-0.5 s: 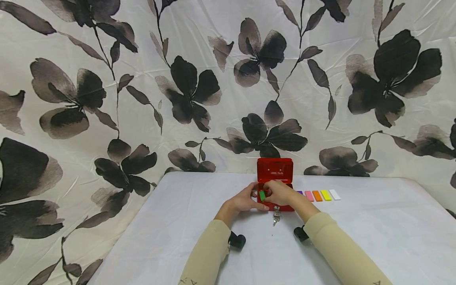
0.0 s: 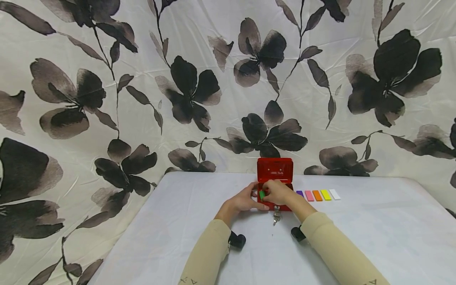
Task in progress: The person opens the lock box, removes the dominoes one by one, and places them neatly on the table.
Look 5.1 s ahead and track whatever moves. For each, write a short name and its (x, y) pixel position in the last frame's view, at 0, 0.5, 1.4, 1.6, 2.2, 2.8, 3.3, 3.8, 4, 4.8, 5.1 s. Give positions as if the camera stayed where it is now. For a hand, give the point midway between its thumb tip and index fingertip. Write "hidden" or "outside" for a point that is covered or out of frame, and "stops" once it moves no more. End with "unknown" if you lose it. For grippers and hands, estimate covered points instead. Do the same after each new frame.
green domino: (262, 194) (262, 194) (265, 195) (266, 195) (274, 192) (288, 191) (301, 191) (317, 190) (324, 190) (340, 189) (342, 191)
right hand: (255, 195) (256, 194) (257, 195) (258, 195) (266, 193) (280, 192) (292, 192) (307, 192) (314, 192) (331, 191) (334, 191)

